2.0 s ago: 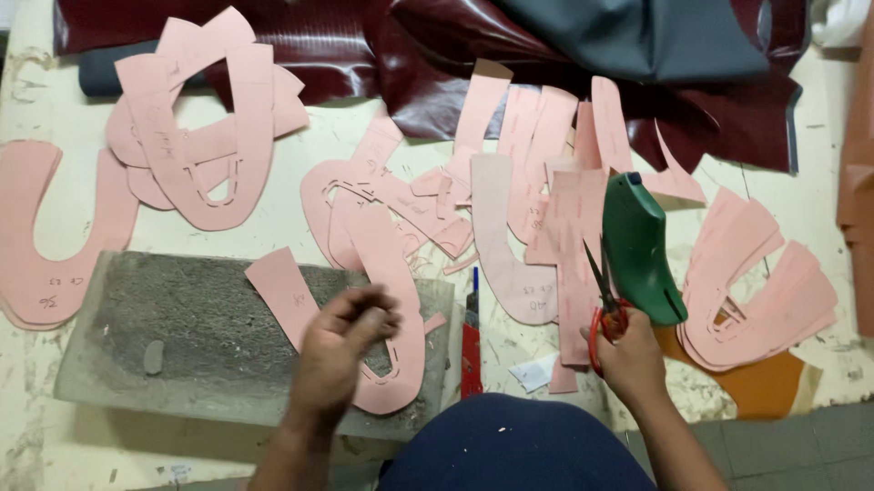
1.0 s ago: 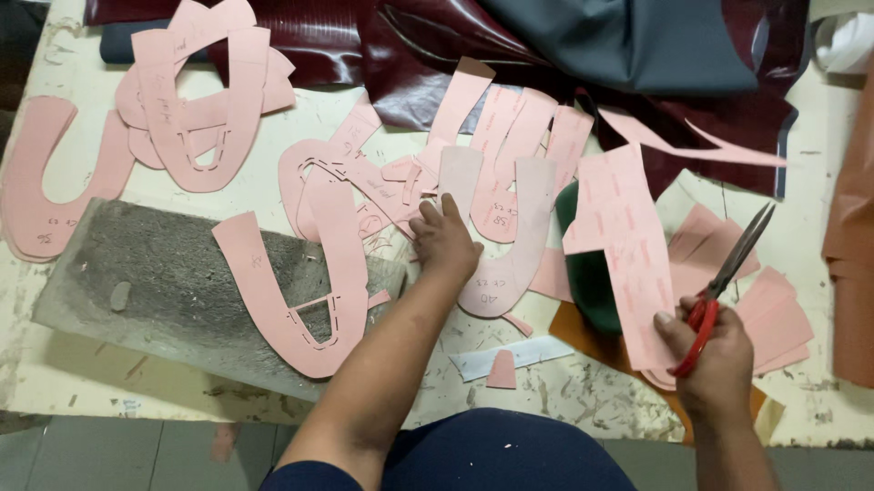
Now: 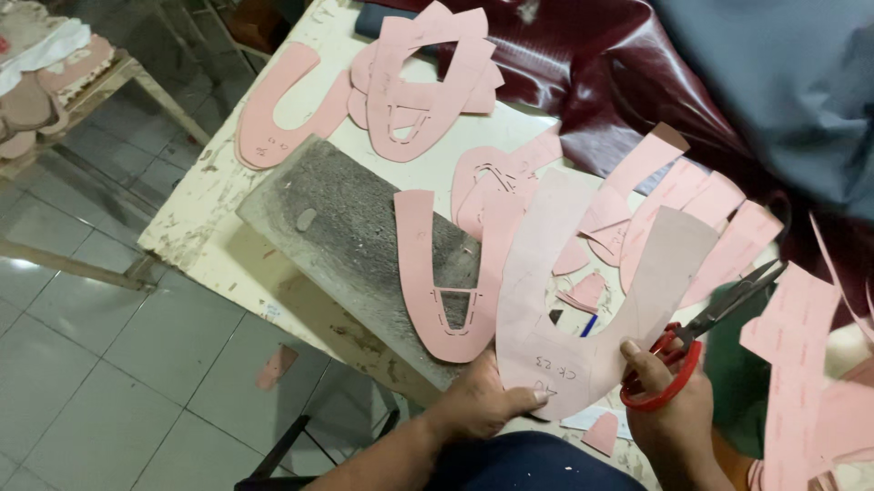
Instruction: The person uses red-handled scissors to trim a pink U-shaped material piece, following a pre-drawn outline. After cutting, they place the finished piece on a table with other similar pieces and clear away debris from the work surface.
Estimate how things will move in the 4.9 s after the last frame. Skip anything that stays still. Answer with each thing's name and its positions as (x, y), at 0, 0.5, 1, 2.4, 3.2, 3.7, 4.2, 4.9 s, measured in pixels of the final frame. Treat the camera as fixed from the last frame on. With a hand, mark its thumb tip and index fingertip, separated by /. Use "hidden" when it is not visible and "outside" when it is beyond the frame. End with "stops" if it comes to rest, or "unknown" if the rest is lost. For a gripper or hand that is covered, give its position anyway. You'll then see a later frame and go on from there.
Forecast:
red-handled scissors: (687, 334) (667, 340) (699, 417) (656, 368) (821, 318) (767, 320) (821, 315) (679, 336)
pale pink U-shaped piece marked 40: (557, 361) (251, 137) (242, 137) (266, 144) stops
pink U-shaped piece marked 38: (690, 218) (690, 218) (690, 218) (690, 218) (759, 236) (643, 307) (693, 294) (224, 106)
pink U-shaped piece marked 39: (631, 177) (631, 177) (631, 177) (633, 191) (648, 121) (683, 189) (571, 296) (237, 116)
left hand: (538, 380)/(545, 340) (246, 161)/(217, 148) (212, 142)/(204, 128) (656, 195)/(626, 185) (679, 192)/(688, 192) (547, 205)/(591, 206) (509, 213)/(547, 213) (185, 67)/(182, 49)
right hand: (631, 349)/(643, 347) (628, 358)/(640, 353) (655, 418)/(669, 422) (644, 376)/(644, 394) (762, 327)/(783, 322) (708, 330)/(727, 321) (742, 324)/(763, 319) (642, 356)/(656, 358)

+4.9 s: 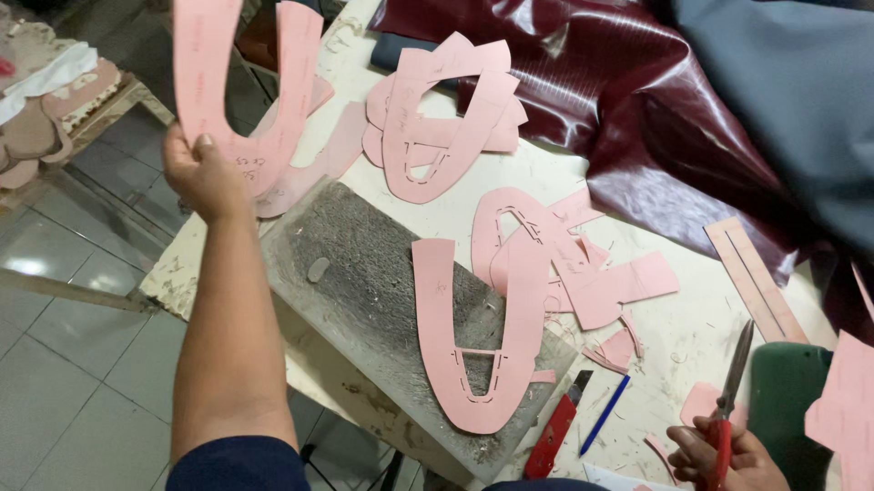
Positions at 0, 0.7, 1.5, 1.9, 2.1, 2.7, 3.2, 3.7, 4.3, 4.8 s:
red-handled scissors: (724, 406) (705, 434) outside outside outside outside outside outside outside outside
long pink offcut sheet: (844, 402) (844, 402) (844, 402) (844, 402) (826, 440) outside outside outside stops
pink U-shaped piece marked 38: (239, 164) (338, 258) stops
slotted pink U-shaped piece: (478, 366) (478, 366) (492, 405) (509, 402) (508, 402) (507, 403) (659, 488) outside outside outside
small grey stone: (317, 270) (316, 196) (326, 284) stops
left hand: (199, 125)/(196, 106) (315, 201)/(302, 192) (449, 379)/(415, 337) (485, 403)/(447, 354) (481, 403)/(427, 347) (454, 388)/(407, 352) (560, 438)/(518, 390) (602, 475)/(602, 439) (611, 478)/(617, 446) (632, 466)/(646, 447)
right hand: (683, 428)/(697, 427) (674, 454)/(686, 454) outside/(718, 485) outside outside outside outside outside outside outside

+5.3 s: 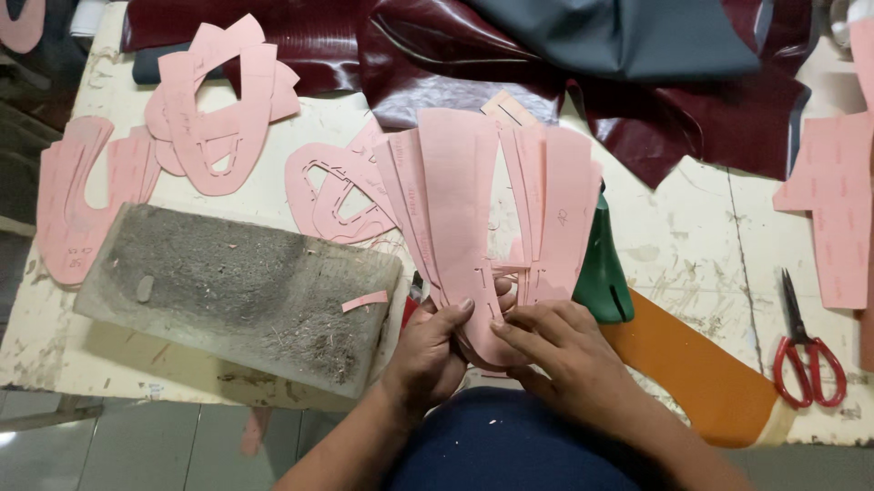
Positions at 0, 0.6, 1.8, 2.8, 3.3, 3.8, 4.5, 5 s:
slotted pink U-shaped piece: (457, 307) (442, 311) hidden hidden hidden (294, 264) (377, 275) (431, 308)
stack of slotted pink U-shaped pieces: (498, 266) (499, 276) (458, 273) (472, 280) (523, 280) (545, 272) (554, 247) (554, 247)
left hand: (469, 296)/(495, 278) (448, 300)/(454, 276) (415, 303)/(429, 284) (415, 307)/(415, 287) (332, 294)/(376, 275) (342, 303)/(338, 288) (371, 293)/(394, 290) (485, 310)/(509, 311)
right hand: (513, 378)/(497, 327) (568, 308)/(570, 290) (491, 365)/(481, 308) (541, 328)/(538, 317) (616, 314)/(629, 298) (545, 324)/(555, 288) (576, 318)/(562, 312) (518, 314)/(514, 311)

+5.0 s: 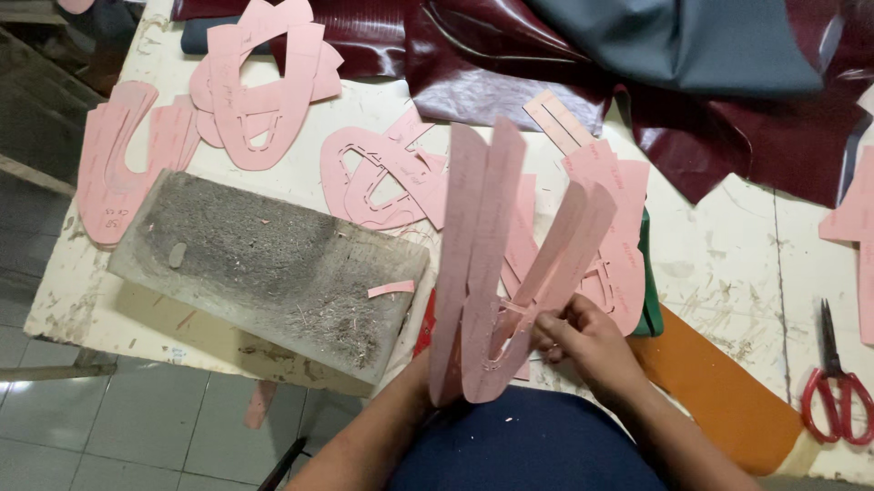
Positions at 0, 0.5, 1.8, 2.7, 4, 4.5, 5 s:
slotted pink U-shaped piece: (457, 307) (527, 289) hidden hidden hidden hidden hidden
stack of slotted pink U-shaped pieces: (601, 259) (604, 286) (580, 327) (529, 321) (537, 321) (742, 248) (724, 241)
left hand: (514, 314)/(536, 317) (500, 284)/(505, 282) (529, 365)/(539, 327) (486, 294)/(508, 302) (485, 314)/(503, 299) (420, 325)/(432, 314) (396, 332)/(356, 290)
right hand: (544, 321)/(540, 318) (619, 310)/(649, 287) (601, 337)/(701, 269) (629, 374)/(650, 302) (614, 372)/(607, 326) (768, 297)/(789, 277) (601, 305)/(599, 289)

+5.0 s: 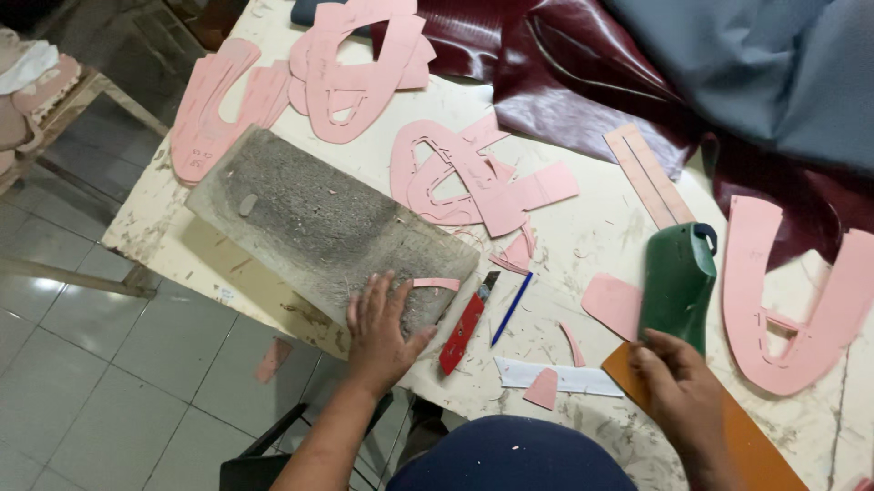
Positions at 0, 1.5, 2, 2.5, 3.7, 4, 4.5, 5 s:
pair of slotted pink U-shaped patterns: (448, 172) (448, 160) (445, 154) (424, 66) (360, 193) (330, 227) (353, 89) (353, 89)
worn grey cutting block: (332, 239) (335, 246) (329, 240) (336, 237) (309, 230) stops
blue pen: (511, 310) (511, 310) (511, 310) (511, 310) (511, 310) (511, 310) (505, 307) (537, 297)
left hand: (433, 329)/(404, 279) (423, 160)/(419, 147) (421, 153)/(419, 145) (381, 58)/(385, 50) (277, 218)/(307, 207) (269, 217)/(294, 215) (342, 136)/(346, 141) (414, 327)/(417, 307)
right hand: (646, 352)/(647, 335) (504, 213)/(513, 213) (425, 243)/(450, 225) (434, 274)/(450, 265) (501, 225)/(503, 220) (474, 255)/(469, 257) (510, 298)/(526, 290) (528, 322)/(550, 306)

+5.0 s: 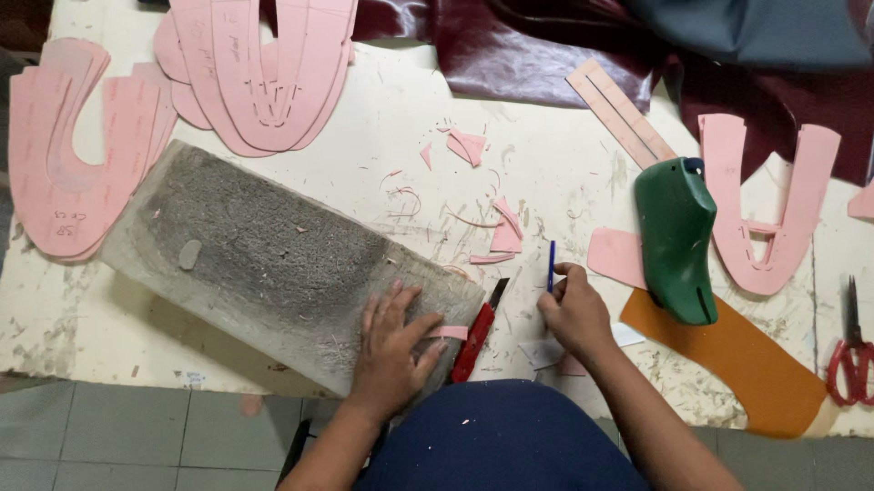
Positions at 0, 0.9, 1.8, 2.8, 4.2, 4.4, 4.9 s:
worn grey cutting block: (289, 270) (288, 280) (310, 284) (327, 316) (126, 396) (108, 387) (48, 409)
blue pen: (550, 270) (594, 224) (564, 189) stops
red utility knife: (474, 337) (579, 264) (617, 215) stops
left hand: (442, 345)/(437, 322) (432, 339)/(421, 330) (406, 357)/(364, 348) (326, 470)/(355, 446) outside outside outside
right hand: (545, 296)/(559, 272) (579, 245)/(592, 252) (471, 330)/(469, 319) (497, 323)/(473, 301) (336, 351)/(303, 324) (293, 350)/(280, 322) (286, 326)/(289, 321)

